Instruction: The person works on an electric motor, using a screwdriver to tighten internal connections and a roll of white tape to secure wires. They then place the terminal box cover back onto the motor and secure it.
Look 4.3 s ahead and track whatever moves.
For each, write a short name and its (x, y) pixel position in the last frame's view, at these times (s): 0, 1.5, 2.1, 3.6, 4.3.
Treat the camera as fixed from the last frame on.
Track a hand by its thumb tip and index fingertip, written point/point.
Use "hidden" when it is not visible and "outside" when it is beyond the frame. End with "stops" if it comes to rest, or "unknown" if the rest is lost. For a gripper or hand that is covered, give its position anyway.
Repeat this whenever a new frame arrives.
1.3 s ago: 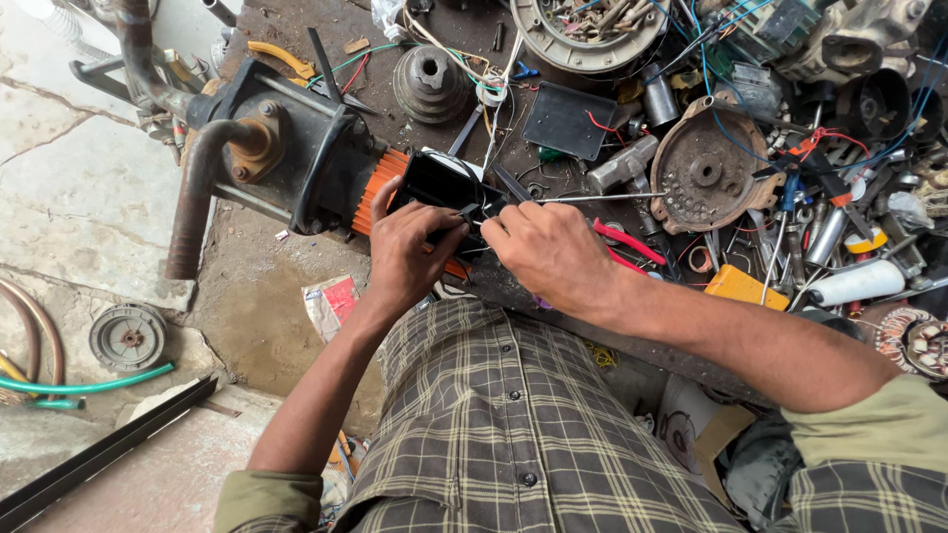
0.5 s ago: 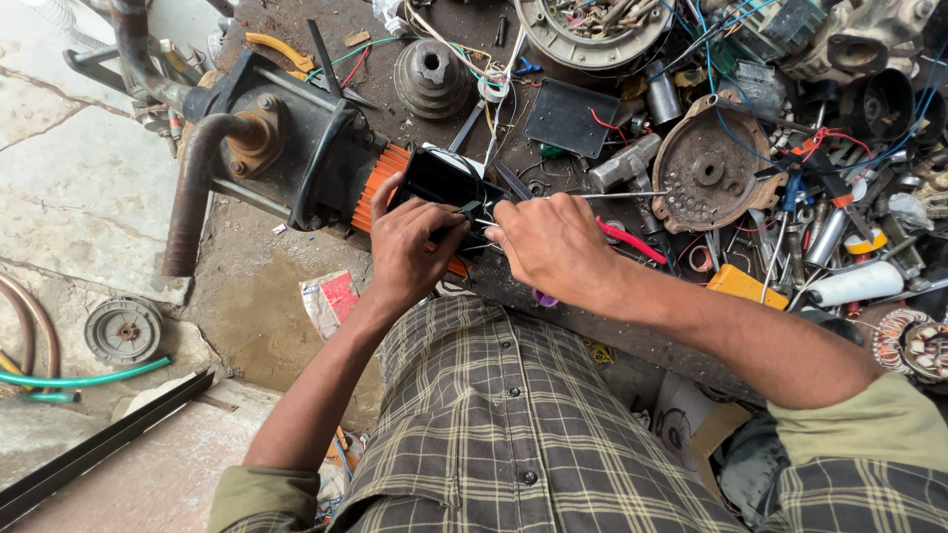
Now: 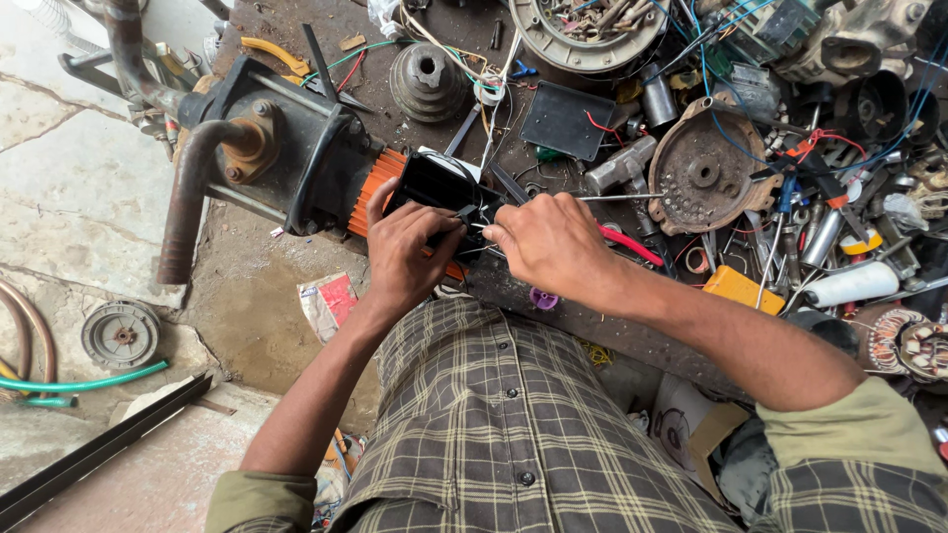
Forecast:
yellow-handled screwdriver: (481, 227) (501, 224) (483, 209) stops
right hand: (485, 231)/(511, 237) (499, 237)/(505, 213) (513, 228)/(512, 219) (491, 224)/(516, 220) (499, 234)/(499, 218)

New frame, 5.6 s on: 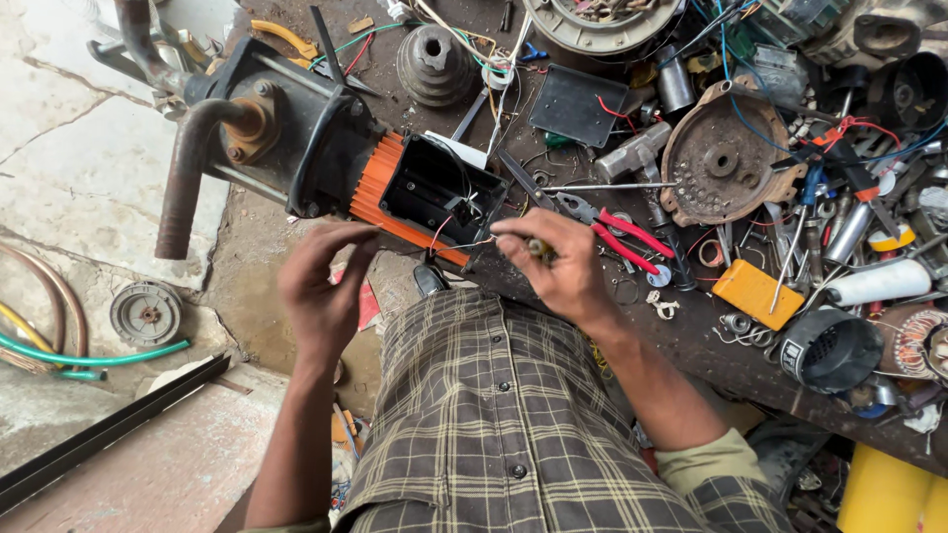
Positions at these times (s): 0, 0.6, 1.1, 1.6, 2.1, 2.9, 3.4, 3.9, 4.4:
yellow-handled screwdriver: (536, 247) (632, 229) (502, 316) (540, 281) (534, 307) (534, 279) (524, 283) (515, 289) (491, 320)
thin wire with bare copper end: hidden hidden hidden (487, 283) (489, 297) (490, 286) (480, 277) (473, 281) (469, 291)
left hand: (374, 244)/(370, 230) (476, 263)/(475, 234) (473, 280)/(474, 261) (477, 291)/(473, 280) (478, 309)/(480, 294) (482, 308)/(487, 282) (472, 298)/(479, 276) (469, 292)/(468, 272) (467, 304)/(463, 296)
right hand: (498, 242)/(494, 228) (612, 208)/(620, 189) (488, 284)/(485, 262) (498, 283)/(497, 277) (495, 299)/(502, 298) (494, 282)/(506, 272) (486, 285)/(482, 268) (480, 289)/(477, 276) (485, 298)/(475, 288)

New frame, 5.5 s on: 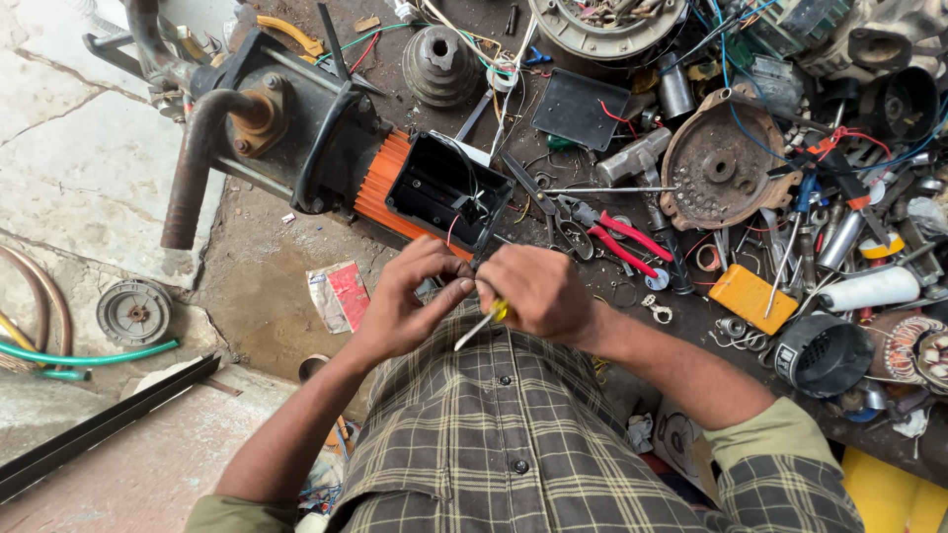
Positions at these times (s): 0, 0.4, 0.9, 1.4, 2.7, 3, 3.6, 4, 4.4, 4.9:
yellow-handled screwdriver: (492, 314) (480, 291) (472, 269) (502, 224) (484, 212) (469, 207) (504, 195) (504, 197) (502, 202) (496, 205)
thin wire with bare copper end: (474, 277) (457, 266) (462, 255) (467, 245) (432, 215) (425, 204) (449, 212) (452, 215) (453, 212) hidden
left hand: (471, 287)/(464, 277) (456, 271)/(448, 268) (456, 264)/(451, 255) (464, 256)/(455, 229) (425, 225)/(422, 217) (419, 217)/(418, 208) (443, 222)/(444, 210) (447, 223)/(444, 212) (452, 222)/(447, 214) (450, 214)/(434, 223)
right hand: (479, 284)/(488, 274) (471, 282)/(471, 262) (470, 276)/(468, 250) (479, 241)/(475, 240) (459, 230)/(454, 175) (461, 229)/(455, 189) (475, 214)/(473, 188) (477, 206)/(478, 192) (476, 207)/(476, 193) (467, 210)/(473, 196)

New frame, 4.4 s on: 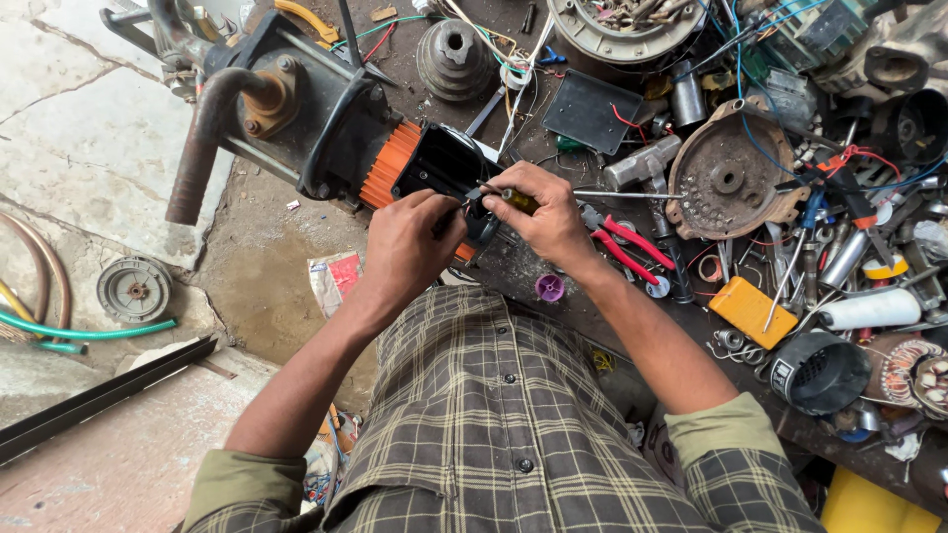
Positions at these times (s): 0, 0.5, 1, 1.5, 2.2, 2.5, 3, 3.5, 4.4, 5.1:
yellow-handled screwdriver: (514, 198) (508, 201) (509, 199) (516, 197) (516, 197) (515, 196) (516, 197) (516, 197) (528, 251) (496, 337)
thin wire with bare copper end: (464, 206) hidden hidden hidden hidden hidden hidden hidden hidden (486, 298)
left hand: (462, 216)/(458, 207) (461, 208)/(444, 216) (463, 208)/(457, 203) (467, 207)/(463, 197) (461, 202)/(467, 193) (467, 196)/(463, 187) (467, 204)/(463, 200) (469, 204)/(466, 197) (487, 283)/(487, 270) (473, 305)/(478, 292)
right hand: (487, 202)/(488, 188) (478, 204)/(485, 191) (482, 201)/(488, 188) (485, 200)/(492, 187) (485, 198)/(492, 185) (487, 199)/(493, 187) (485, 195)/(494, 185) (485, 197)/(494, 187) (502, 264)/(505, 270) (496, 320)/(496, 302)

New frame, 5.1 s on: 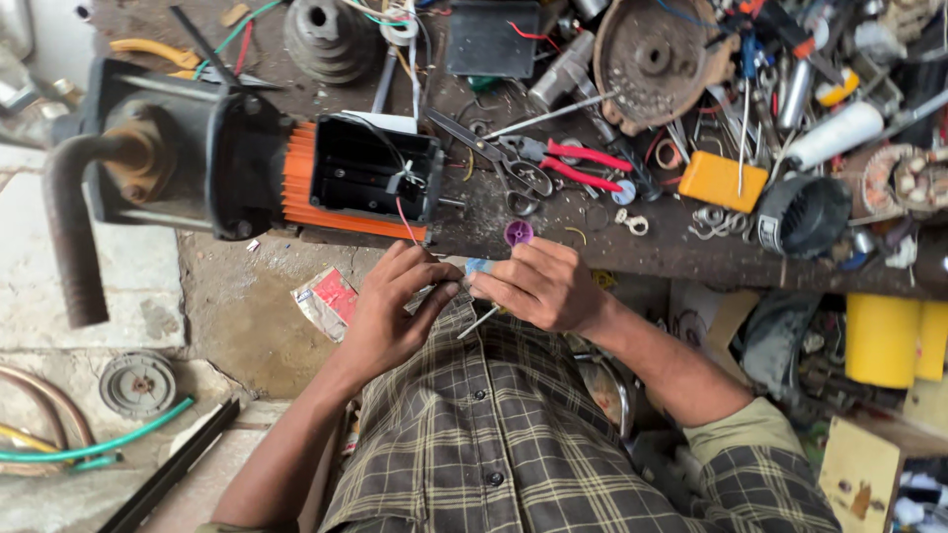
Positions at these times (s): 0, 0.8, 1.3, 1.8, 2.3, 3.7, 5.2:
yellow-handled screwdriver: (489, 312) (517, 263) (548, 238) (556, 230) (564, 222) stops
large metal scissors: (495, 155) (495, 155) (495, 155) (484, 148) (584, 167) (529, 120) (487, 126)
thin wire with bare copper end: (464, 277) (485, 271) (467, 234) (474, 222) (476, 208) (495, 223) (505, 225)
left hand: (455, 289)/(453, 275) (478, 287)/(487, 270) (461, 240)/(457, 230) (471, 235)/(473, 230) (473, 218)/(474, 216) (496, 236)/(492, 230) (496, 246)/(501, 223)
right hand: (484, 293)/(474, 278) (495, 280)/(492, 271) (551, 221)/(558, 199) (506, 199)/(497, 159) (610, 232)/(578, 174) (557, 156)/(541, 117) (510, 231)/(507, 213)

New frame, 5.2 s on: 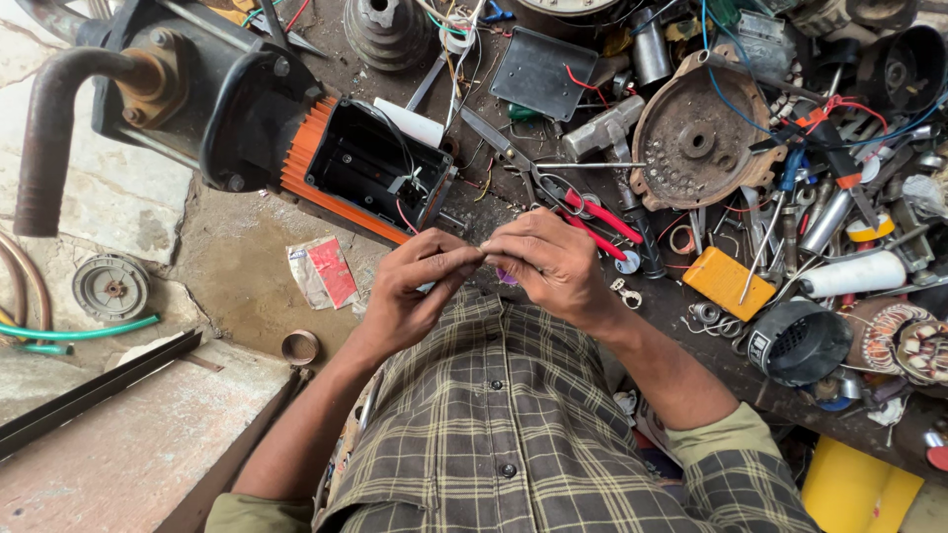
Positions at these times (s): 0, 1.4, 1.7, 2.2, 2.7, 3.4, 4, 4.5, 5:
thin wire with bare copper end: (484, 255) (443, 264) (408, 253) (367, 213) (375, 209) hidden hidden hidden hidden
left hand: (470, 271)/(481, 251) (437, 271)/(432, 256) (405, 261)/(401, 252) (364, 228)/(354, 217) (375, 222)/(366, 211) (373, 214)/(366, 207) (398, 202)/(409, 175) (402, 198)/(414, 174) (395, 203)/(404, 174)
right hand: (487, 262)/(489, 244) (450, 262)/(451, 254) (411, 241)/(401, 206) (400, 226)/(378, 186) (401, 228)/(374, 187) (394, 234)/(372, 188) (408, 216)/(397, 183) (454, 223)/(449, 178) (560, 263)/(574, 259)

